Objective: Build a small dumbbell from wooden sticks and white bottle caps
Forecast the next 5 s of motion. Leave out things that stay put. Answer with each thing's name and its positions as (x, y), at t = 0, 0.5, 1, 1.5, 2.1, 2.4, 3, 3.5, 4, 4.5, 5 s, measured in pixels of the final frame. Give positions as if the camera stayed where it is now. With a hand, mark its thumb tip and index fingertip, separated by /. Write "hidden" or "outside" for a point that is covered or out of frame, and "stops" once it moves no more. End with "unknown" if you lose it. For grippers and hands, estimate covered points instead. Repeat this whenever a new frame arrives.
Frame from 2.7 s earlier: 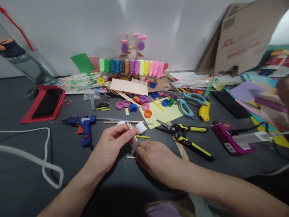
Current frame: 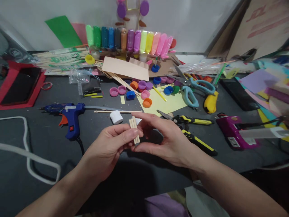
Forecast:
bundle of short wooden sticks: (135, 130) (137, 130) (140, 132) (148, 137) (149, 139) (149, 141) (144, 136) (143, 136) (141, 136) (141, 135) (142, 138)
black and yellow snips: (185, 125) (185, 125) (185, 125) (185, 125) (185, 125) (185, 125) (185, 125) (185, 125) (183, 126) (195, 124) (181, 142)
left hand: (143, 129)/(142, 138) (144, 131)/(142, 140) (147, 138)/(145, 147) (150, 145)/(154, 148) (148, 144)/(147, 151) (149, 147)/(147, 153) (148, 138)/(150, 145) (149, 139)/(151, 144) (147, 142)/(152, 146) (146, 140)/(152, 145) (148, 144)/(153, 155)
right hand: (133, 149)/(129, 115) (134, 143)/(132, 117) (139, 143)/(138, 135) (144, 129)/(151, 133) (149, 132)/(155, 131) (148, 130)/(153, 131) (138, 131)/(146, 136) (137, 132)/(145, 137) (189, 138)/(189, 117) (205, 135)/(193, 119) (196, 154)/(174, 141)

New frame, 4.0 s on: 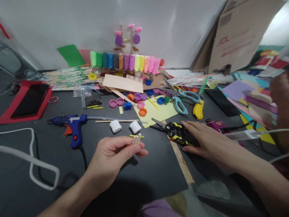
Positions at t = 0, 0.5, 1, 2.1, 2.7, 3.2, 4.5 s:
bundle of short wooden sticks: (136, 140) (137, 140) (137, 142) (137, 145) (140, 147) (139, 145) (138, 141)
black and yellow snips: (175, 132) (185, 130) (171, 145) (170, 147) (171, 150) stops
left hand: (142, 145)/(146, 149) (141, 144)/(146, 148) (143, 148)/(147, 156) (145, 149)/(146, 158) (147, 149)/(147, 158) (144, 145)/(146, 157) (141, 141)/(144, 150)
right hand: (182, 142)/(179, 123) (194, 139)/(182, 125) (184, 155)/(166, 145) (183, 156)/(165, 145) (181, 158)/(166, 148) (180, 161)/(166, 151) (176, 162)/(164, 149)

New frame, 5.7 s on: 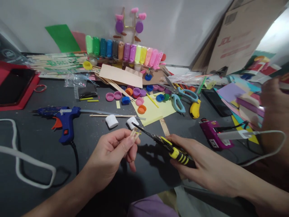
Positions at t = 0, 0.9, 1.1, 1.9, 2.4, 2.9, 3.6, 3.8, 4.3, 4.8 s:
bundle of short wooden sticks: (135, 135) (135, 136) (135, 136) (133, 137) (132, 137) (129, 130) (115, 114) stops
black and yellow snips: (169, 148) (171, 147) (173, 147) (173, 149) (171, 147) (167, 144) (148, 125) (147, 128) (146, 131) (146, 130)
left hand: (136, 135)/(139, 144) (136, 136)/(140, 141) (136, 137)/(139, 141) (135, 138)/(136, 140) (135, 138)/(135, 138) (134, 131)/(130, 138) (118, 110)/(116, 121) (120, 113)/(119, 119) (121, 116)/(120, 124) (122, 114)/(117, 127)
right hand: (175, 159)/(164, 148) (178, 156)/(169, 145) (180, 155)/(172, 145) (182, 158)/(176, 153) (180, 158)/(172, 148) (174, 152)/(169, 147) (153, 130)/(148, 121) (154, 131)/(151, 126) (156, 134)/(151, 129) (155, 134)/(151, 129)

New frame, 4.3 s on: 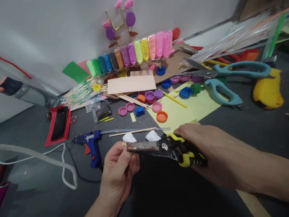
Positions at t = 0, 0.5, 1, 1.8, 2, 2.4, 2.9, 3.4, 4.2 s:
left hand: (129, 148)/(131, 154) (129, 145)/(129, 158) (131, 145)/(130, 151) (133, 148)/(126, 147) (134, 148)/(128, 149) (127, 146)/(128, 155) (129, 148)/(129, 162) (128, 147)/(129, 157) (128, 146)/(131, 157)
right hand: (189, 153)/(179, 147) (187, 153)/(179, 148) (188, 154)/(180, 149) (188, 157)/(180, 152) (190, 155)/(184, 155) (188, 154)/(178, 149) (191, 155)/(182, 150) (190, 155)/(181, 147) (191, 155)/(180, 145)

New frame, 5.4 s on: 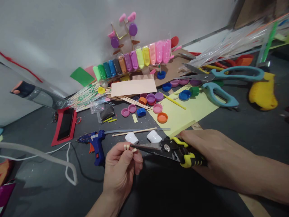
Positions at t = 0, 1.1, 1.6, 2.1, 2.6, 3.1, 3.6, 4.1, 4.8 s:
bundle of short wooden sticks: (127, 148) (136, 148) (144, 145) (209, 165) (210, 163) (182, 164) (167, 164) hidden hidden
short wooden stick: hidden hidden hidden hidden hidden hidden hidden (178, 166) (211, 209)
black and yellow snips: (174, 151) (179, 123) (200, 112) (208, 115) stops
left hand: (135, 147)/(134, 148) (142, 148)/(143, 147) (150, 148)/(153, 143) (259, 187)/(224, 170) (227, 171)/(202, 163) (186, 171)/(179, 175) (161, 166)/(164, 164) (174, 169)/(175, 174) outside/(203, 169)
right hand: (190, 155)/(182, 152) (180, 134)/(187, 123) (200, 123)/(216, 113) (200, 159)/(222, 165) (213, 151)/(233, 159) (191, 158)/(193, 160) (184, 148)/(179, 148) (186, 162)/(184, 162) (213, 207)/(204, 184)

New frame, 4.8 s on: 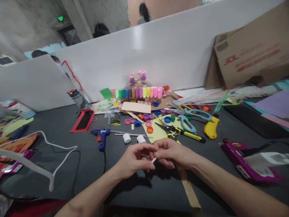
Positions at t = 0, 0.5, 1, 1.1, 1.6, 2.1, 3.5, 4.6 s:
short wooden stick: (154, 160) (147, 160) (110, 157) (97, 156) (93, 155) (89, 154) hidden (91, 123)
blue hot glue gun: (102, 136) (102, 136) (102, 136) (102, 136) (101, 136) (101, 121) (142, 120) (129, 127)
left hand: (159, 166)/(158, 151) (155, 175)/(154, 149) (114, 162)/(111, 149) (103, 158)/(101, 150) (94, 152)/(99, 149) (91, 152)/(92, 146) unknown
right hand: (152, 154)/(156, 155) (142, 162)/(146, 166) (127, 150)/(132, 154) (116, 148)/(117, 149) (99, 144)/(102, 141) (97, 135)/(101, 137) (144, 126)/(143, 128) (123, 135)/(128, 137)

